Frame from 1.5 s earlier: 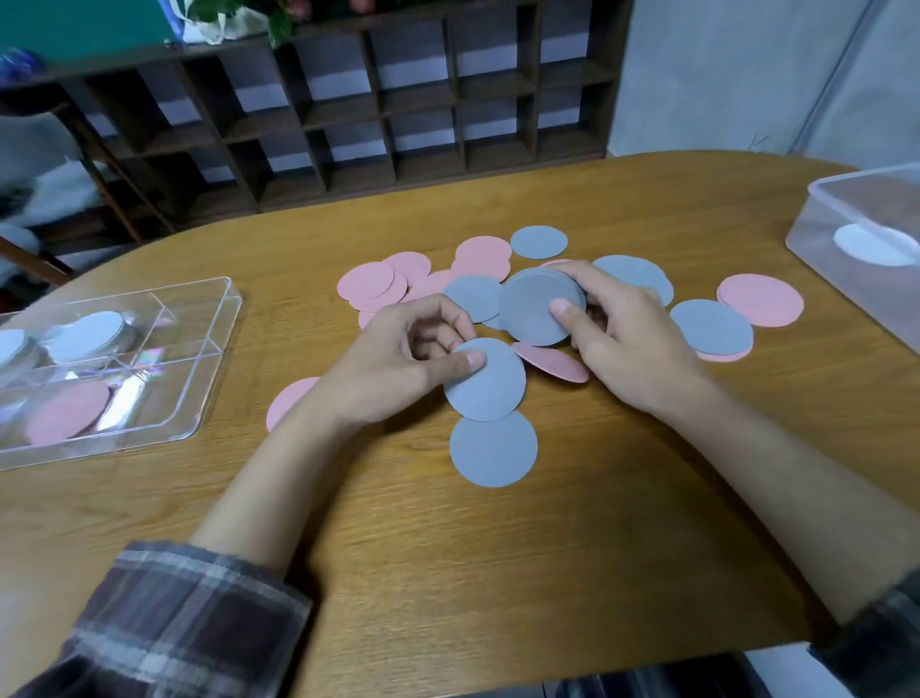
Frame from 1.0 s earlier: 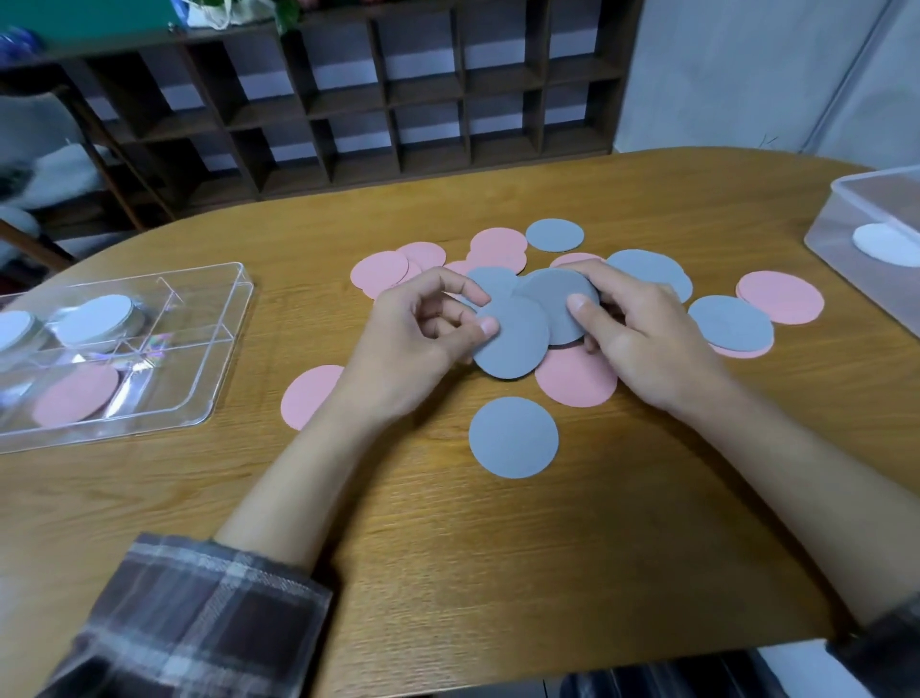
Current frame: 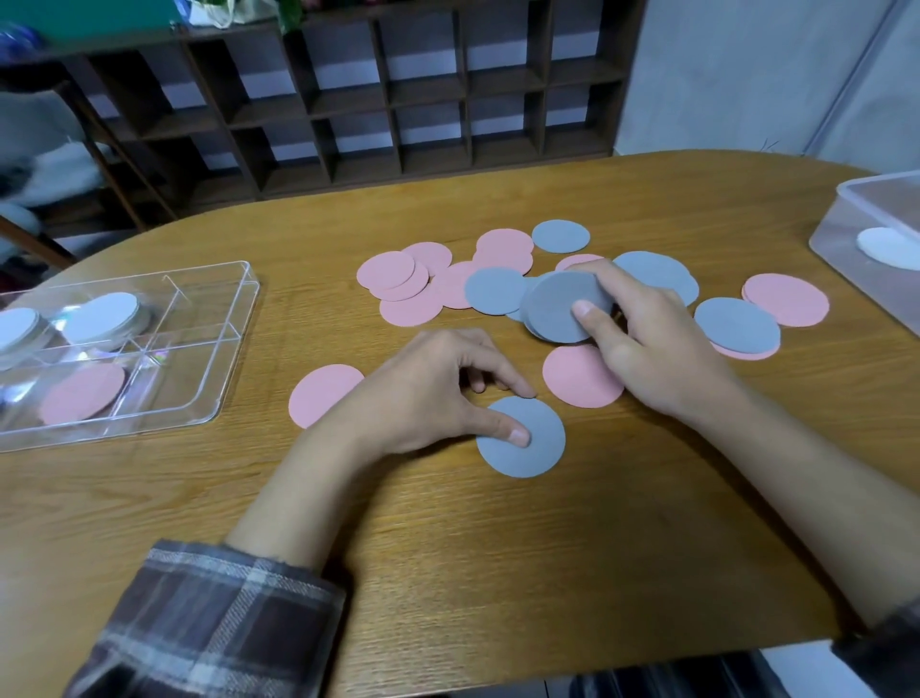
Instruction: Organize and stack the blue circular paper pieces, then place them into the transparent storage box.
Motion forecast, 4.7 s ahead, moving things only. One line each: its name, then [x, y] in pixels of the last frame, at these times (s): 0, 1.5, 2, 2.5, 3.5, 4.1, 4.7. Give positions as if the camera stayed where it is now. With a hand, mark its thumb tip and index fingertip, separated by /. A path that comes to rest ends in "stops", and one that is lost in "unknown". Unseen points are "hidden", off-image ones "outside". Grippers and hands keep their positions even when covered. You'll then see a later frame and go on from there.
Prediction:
stack of blue paper circles: [566, 307] [543, 328] [603, 282] [598, 284] [557, 306] [594, 282] [591, 282]
blue paper circle: [520, 436] [541, 334] hidden hidden hidden hidden hidden
blue paper circle: [494, 289] [494, 289] [504, 291] [501, 310] [553, 313] hidden hidden
blue paper circle: hidden hidden [537, 291] [537, 291] [537, 291] [527, 315] [538, 305]
left hand: [529, 442]/[534, 394] [524, 334]/[499, 316] [517, 315]/[500, 278] [512, 308]/[509, 310] [533, 311]/[520, 295] [532, 338]/[518, 307] [506, 284]/[503, 296]
right hand: [583, 303]/[562, 283] [553, 319]/[535, 268] [618, 273]/[605, 259] [614, 274]/[600, 257] [575, 305]/[551, 270] [609, 278]/[599, 245] [611, 279]/[589, 238]

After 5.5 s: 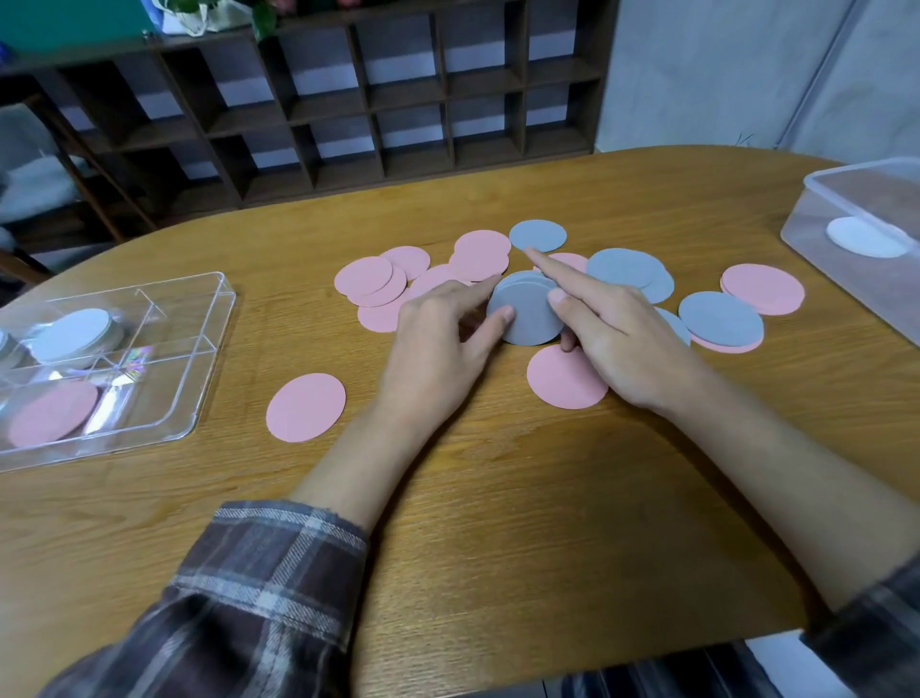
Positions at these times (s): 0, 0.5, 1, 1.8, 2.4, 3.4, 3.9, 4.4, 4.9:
stack of blue paper circles: [526, 307] [536, 309] [657, 272] [703, 268] [683, 279] [695, 257] [688, 266] [674, 285] [651, 292]
blue paper circle: [673, 327] [673, 327] [669, 324] [662, 320] [645, 295] hidden hidden hidden hidden
blue paper circle: [720, 318] [720, 318] [720, 318] [720, 318] [720, 318] [700, 334] [702, 321] [670, 291] [673, 293]
left hand: [507, 309]/[510, 271] [517, 307]/[505, 266] [606, 353]/[593, 321] [640, 309]/[645, 323] [612, 292]/[613, 280] [674, 352]/[646, 319] [661, 327]/[642, 338] [613, 300]/[617, 291] [616, 291]/[608, 264]
right hand: [558, 288]/[528, 245] [549, 312]/[533, 280] [664, 273]/[654, 251] [714, 270]/[707, 244] [690, 281]/[671, 256] [716, 258]/[703, 228] [707, 268]/[692, 240] [691, 285]/[664, 241] [677, 286]/[661, 226]

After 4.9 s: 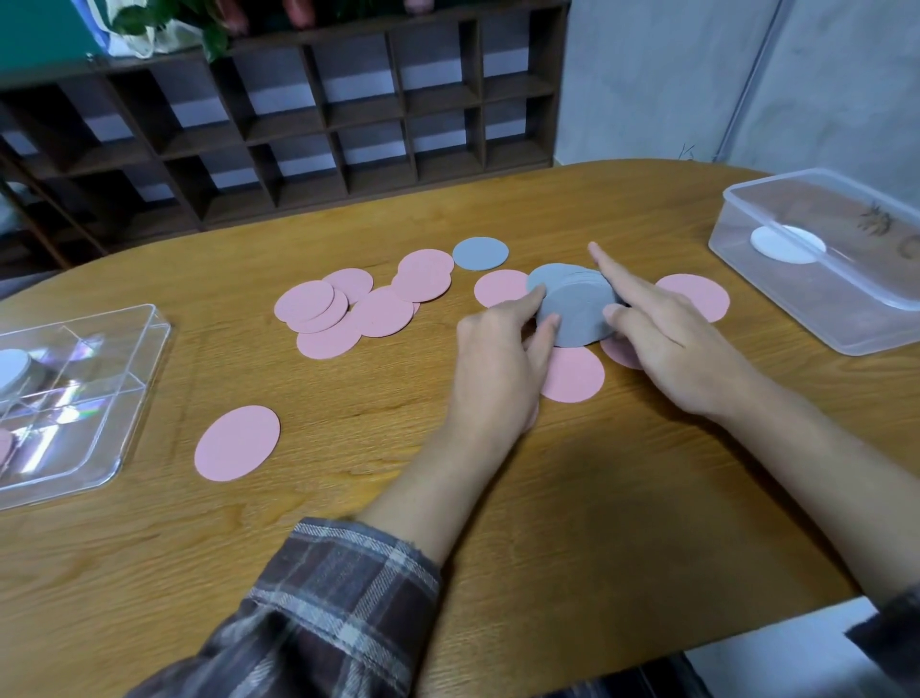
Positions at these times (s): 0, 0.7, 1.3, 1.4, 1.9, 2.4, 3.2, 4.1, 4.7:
stack of blue paper circles: [581, 307] [626, 272] [649, 264] [646, 266] [622, 280] [601, 290] [605, 289] [621, 275] [599, 290]
blue paper circle: [552, 275] [552, 275] [574, 287] [573, 291] [574, 296] [587, 302] hidden hidden hidden
blue paper circle: hidden hidden [600, 303] [600, 303] [600, 303] [600, 303] [600, 303] [580, 294] [589, 305]
left hand: [546, 308]/[539, 281] [560, 308]/[554, 286] [598, 312]/[575, 281] [595, 316]/[568, 297] [558, 283]/[555, 301] [568, 291]/[554, 288] [591, 294]/[563, 246] [559, 272]/[549, 292] [568, 288]/[559, 274]
right hand: [604, 301]/[587, 242] [644, 275]/[631, 239] [667, 266]/[661, 234] [663, 266]/[658, 237] [638, 281]/[622, 243] [628, 285]/[596, 251] [615, 299]/[603, 254] [635, 283]/[629, 215] [629, 284]/[596, 240]

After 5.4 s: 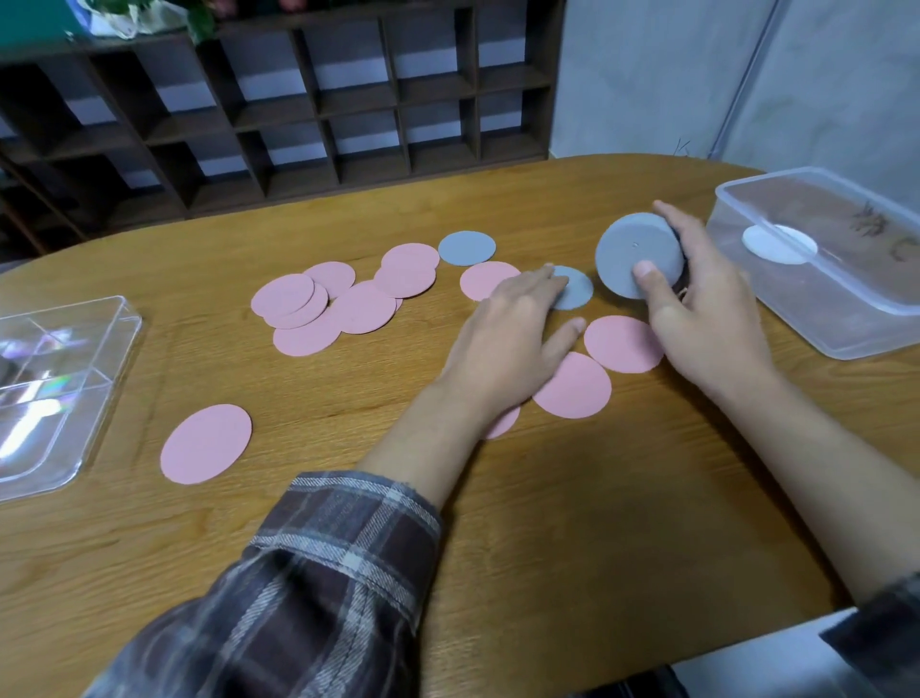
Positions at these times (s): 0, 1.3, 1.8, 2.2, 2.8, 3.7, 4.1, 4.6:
stack of blue paper circles: [638, 256] [578, 287] [580, 291] [580, 292] [582, 292] [566, 298] [559, 302] [563, 311]
blue paper circle: [467, 248] [467, 248] [469, 244] [468, 262] [474, 288] [560, 312] hidden hidden
left hand: [577, 316]/[559, 274] [551, 288]/[543, 258] [480, 265]/[466, 252] [487, 276]/[454, 261] [499, 294]/[465, 277] [543, 312]/[523, 301] [544, 305]/[521, 261] [533, 319]/[530, 281]
right hand: [641, 269]/[651, 206] [601, 280]/[584, 228] [591, 300]/[584, 251] [590, 300]/[580, 257] [592, 300]/[582, 257] [600, 289]/[567, 245] [576, 304]/[578, 240] [573, 318]/[566, 269]

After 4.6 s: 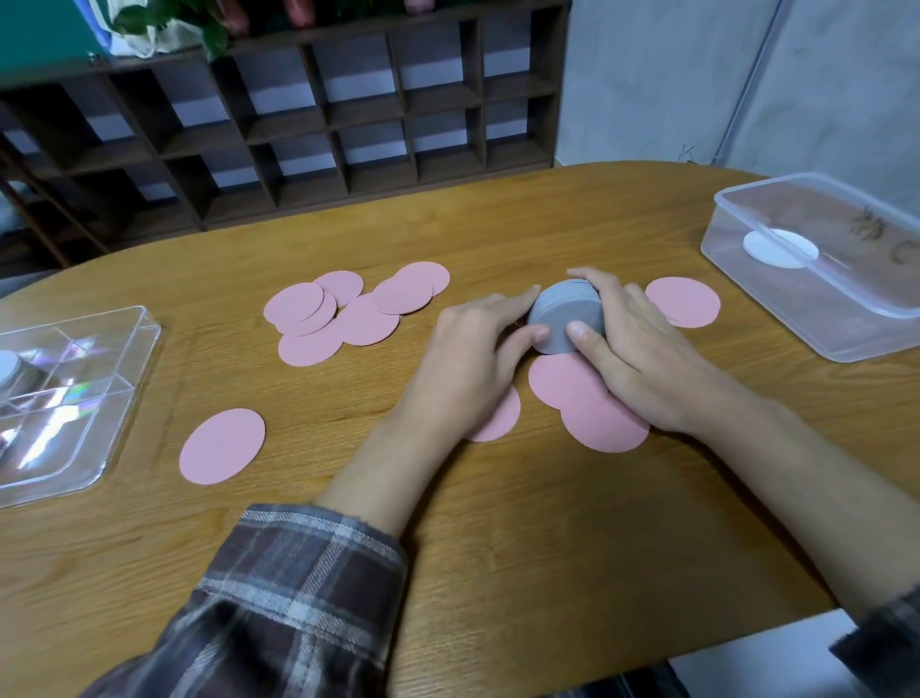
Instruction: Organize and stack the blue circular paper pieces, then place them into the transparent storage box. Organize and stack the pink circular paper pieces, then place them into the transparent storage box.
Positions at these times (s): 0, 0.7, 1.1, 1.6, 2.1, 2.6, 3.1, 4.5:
stack of blue paper circles: [565, 317] [533, 324] [330, 388] outside outside outside outside outside
left hand: [535, 325]/[533, 288] [497, 341]/[508, 306] [293, 419]/[279, 386] outside outside outside outside [242, 455]/[262, 392]
right hand: [575, 323]/[568, 276] [552, 333]/[546, 302] [357, 397]/[342, 364] outside outside outside outside [317, 382]/[305, 340]

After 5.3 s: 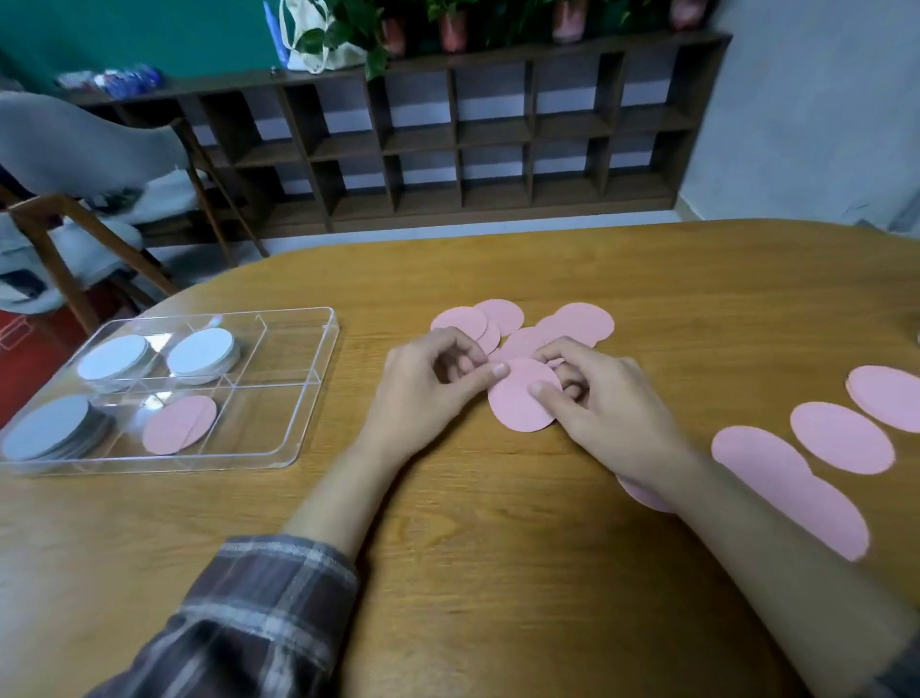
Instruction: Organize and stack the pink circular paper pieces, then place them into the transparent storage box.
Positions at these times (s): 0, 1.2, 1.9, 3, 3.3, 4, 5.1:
pink paper circle: [525, 394] [543, 375] hidden hidden hidden hidden hidden
pink paper circle: [459, 322] [459, 322] [461, 341] [522, 374] hidden hidden hidden
pink paper circle: [487, 338] [487, 338] [487, 338] [487, 338] [467, 368] [486, 382] hidden
pink paper circle: [526, 344] [526, 344] [526, 344] [526, 344] [526, 344] hidden [510, 387]
stack of pink paper circles: hidden hidden [552, 366] [526, 379] [546, 371] [553, 367] [595, 343]
left hand: [503, 372]/[482, 370] [472, 346]/[474, 360] [480, 375]/[477, 339] [490, 359]/[489, 358] [488, 384]/[471, 346] [466, 339]/[467, 353] [529, 413]/[517, 373]
right hand: [535, 385]/[530, 377] [558, 359]/[527, 359] [575, 358]/[555, 355] [536, 371]/[516, 358] [562, 365]/[543, 347] [576, 356]/[547, 340] [620, 337]/[593, 324]

